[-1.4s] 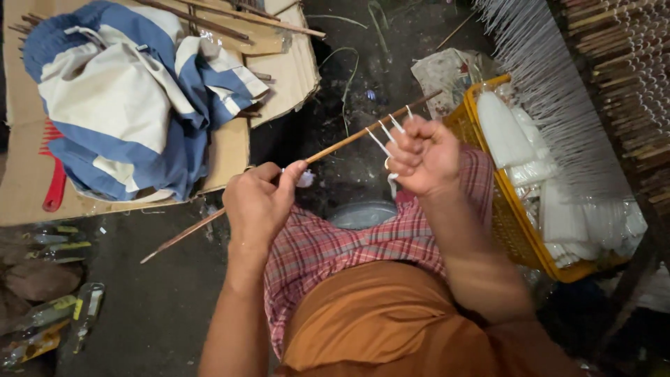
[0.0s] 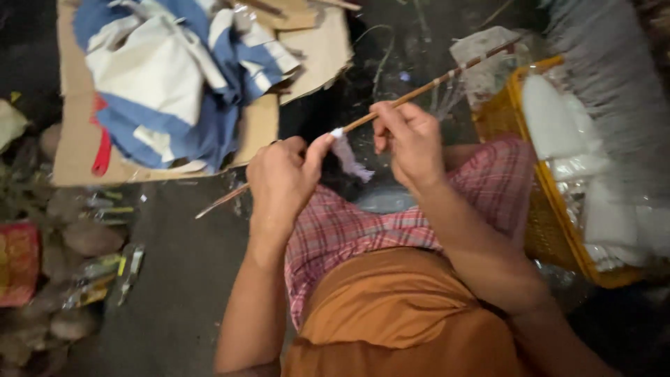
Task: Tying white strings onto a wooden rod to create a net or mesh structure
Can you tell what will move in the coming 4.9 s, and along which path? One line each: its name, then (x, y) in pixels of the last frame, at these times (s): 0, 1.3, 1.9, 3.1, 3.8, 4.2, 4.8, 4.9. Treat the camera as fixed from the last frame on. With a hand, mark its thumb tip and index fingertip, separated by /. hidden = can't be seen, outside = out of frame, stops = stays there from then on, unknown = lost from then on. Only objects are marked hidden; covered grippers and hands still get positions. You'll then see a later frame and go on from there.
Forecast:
wooden rod with string loops: (361, 121) (368, 124) (373, 125) (362, 133) (372, 130) stops
bunch of white strings: (345, 154) (341, 156) (346, 156) (340, 167) (345, 163) (346, 171) stops
left hand: (329, 140)/(306, 164) (335, 145)/(312, 172) (338, 147)/(316, 171) stops
right hand: (375, 109)/(374, 111) (351, 149)/(349, 141) (355, 142)/(353, 136) (368, 140)/(365, 127) (357, 147)/(354, 146) (347, 161)/(349, 137) (346, 158)/(349, 146) (342, 162)/(346, 145)

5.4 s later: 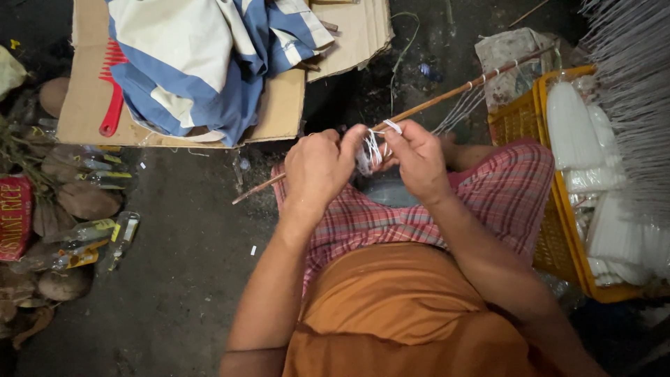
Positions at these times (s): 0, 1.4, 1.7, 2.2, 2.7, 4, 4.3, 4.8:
wooden rod with string loops: (400, 117) (399, 122) (403, 122) (401, 118) (383, 85) (370, 106) (376, 111) (406, 110)
bunch of white strings: (368, 153) (366, 148) (371, 156) (362, 149) (353, 137) (343, 141) (352, 151) (359, 148)
left hand: (362, 133)/(338, 155) (363, 138)/(335, 158) (368, 138)/(339, 157) (363, 136)/(334, 153) (345, 101)/(322, 124) (344, 121)/(326, 139) (349, 127)/(331, 145) (354, 133)/(326, 156)
right hand: (389, 131)/(381, 134) (423, 132)/(415, 131) (442, 132)/(436, 136) (472, 116)/(466, 122) (432, 137)/(430, 143) (409, 121)/(418, 89) (405, 122)/(413, 94) (413, 101)/(411, 109)

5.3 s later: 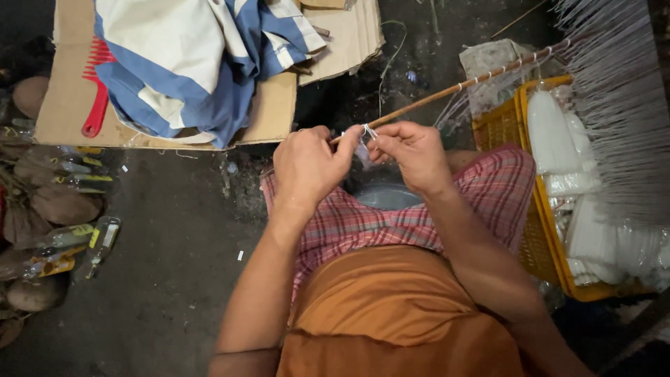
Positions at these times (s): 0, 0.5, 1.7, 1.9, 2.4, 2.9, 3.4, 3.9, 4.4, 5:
wooden rod with string loops: (417, 105) (415, 104) (413, 106) (417, 107) (421, 113) (415, 110) (413, 114) (415, 112) (423, 119) (430, 115)
bunch of white strings: (362, 145) (357, 154) (361, 149) (361, 152) (356, 154) (360, 163) (364, 172) (363, 155) (372, 160) (372, 164)
left hand: (359, 132)/(329, 156) (358, 131)/(327, 154) (358, 134)/(323, 156) (361, 136)/(325, 158) (361, 139)/(327, 160) (352, 140)/(326, 155) (368, 142)/(325, 158) stops
right hand: (375, 137)/(374, 130) (375, 137)/(379, 135) (390, 125)/(388, 126) (387, 126)/(388, 124) (367, 150)/(366, 141) (383, 133)/(376, 136) (390, 131)/(383, 136) (407, 124)/(401, 127) (422, 142)/(411, 144) (451, 130)/(449, 133)

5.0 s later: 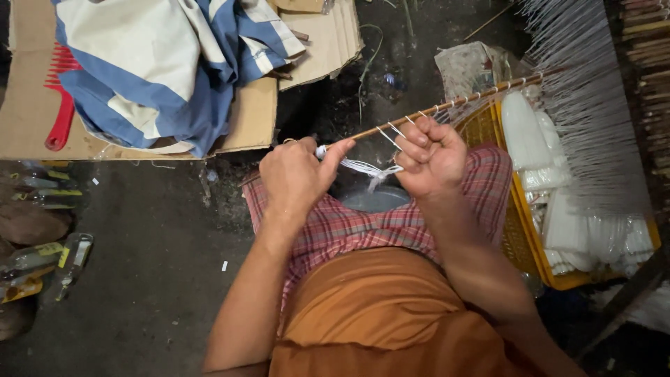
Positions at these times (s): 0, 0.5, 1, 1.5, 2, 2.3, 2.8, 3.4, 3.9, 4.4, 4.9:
wooden rod with string loops: (414, 116) (412, 68) (411, 53) (417, 97) (446, 87) (442, 88) (437, 92) (436, 92) (440, 96) stops
bunch of white strings: (358, 167) (326, 147) (309, 113) (349, 155) (342, 151) (346, 149) (345, 154) (344, 155) (345, 159) (343, 159) (342, 153)
left hand: (351, 145)/(315, 162) (337, 107)/(299, 135) (335, 101)/(301, 129) (339, 134)/(316, 149) (338, 138)/(316, 162) (337, 139)/(311, 163) (337, 140)/(313, 163) (336, 141)/(314, 164) (343, 145)/(308, 165) (336, 143)/(312, 165) (342, 143)/(307, 165)
right hand: (433, 130)/(432, 134) (401, 148)/(400, 155) (381, 158)/(379, 159) (360, 113)/(362, 125) (346, 143)/(345, 138) (355, 143)/(353, 136) (353, 139)/(353, 137) (360, 140)/(359, 134) (360, 144)/(359, 128) (352, 145)/(355, 145) (358, 148)/(361, 148)

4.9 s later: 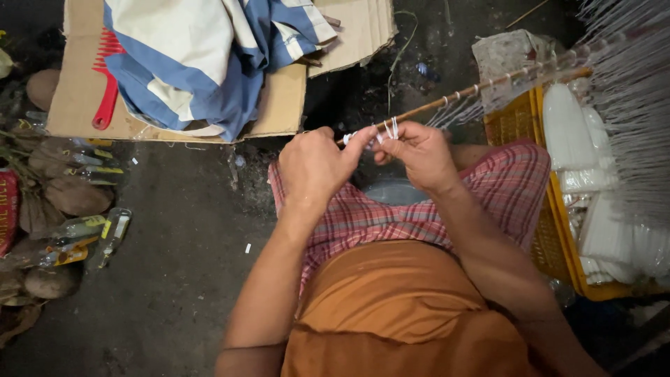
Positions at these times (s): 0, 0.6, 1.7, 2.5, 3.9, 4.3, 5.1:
wooden rod with string loops: (476, 88) (467, 84) (488, 95) (491, 92) (455, 18) (468, 50) (474, 70)
bunch of white strings: (366, 142) (371, 142) (383, 157) (383, 160) (353, 120) (337, 112) hidden
left hand: (367, 132)/(331, 154) (354, 135)/(327, 153) (372, 137)/(336, 155) (376, 137)/(340, 159) (359, 74)/(325, 102) (356, 104)/(332, 123) (359, 128)/(342, 140)
right hand: (383, 138)/(386, 138) (408, 119)/(404, 121) (433, 138)/(423, 142) (434, 134)/(427, 138) (425, 140)/(427, 150) (423, 134)/(425, 129) (408, 129)/(411, 99)

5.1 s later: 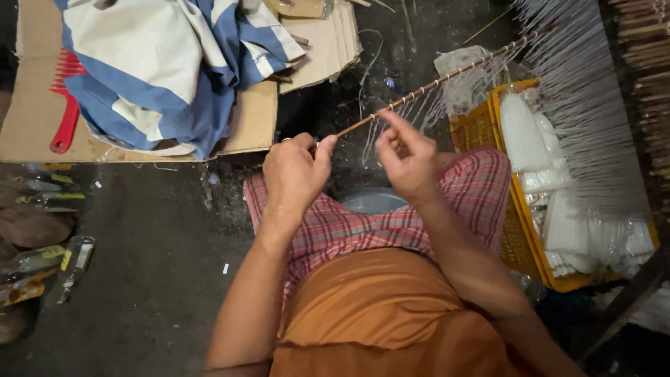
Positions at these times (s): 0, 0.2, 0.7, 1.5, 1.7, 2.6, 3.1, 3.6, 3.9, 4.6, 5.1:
wooden rod with string loops: (434, 84) (436, 84) (437, 82) (443, 76) (462, 85) (446, 83) (450, 86) (449, 84) (451, 83) (447, 59) (436, 53)
bunch of white strings: hidden hidden hidden (345, 164) (346, 162) (343, 163) (341, 165) (342, 168) (333, 166) (331, 158) (326, 151)
left hand: (332, 141)/(316, 153) (330, 142)/(316, 151) (330, 144)/(318, 145) (334, 160)/(345, 139) (335, 160)/(346, 142) (329, 161)/(342, 148) (328, 162)/(340, 149) (324, 162)/(332, 151) (322, 161)/(328, 151) (316, 145)/(326, 132) (314, 135)/(325, 120)
right hand: (378, 140)/(379, 112) (385, 137)/(390, 108) (373, 146)/(377, 122) (354, 152)/(353, 135) (364, 143)/(358, 138) (359, 151)/(362, 154) (349, 161)/(347, 157) (370, 145)/(369, 143) (378, 137)/(375, 137) (372, 159)/(369, 167) (346, 154)/(341, 136)

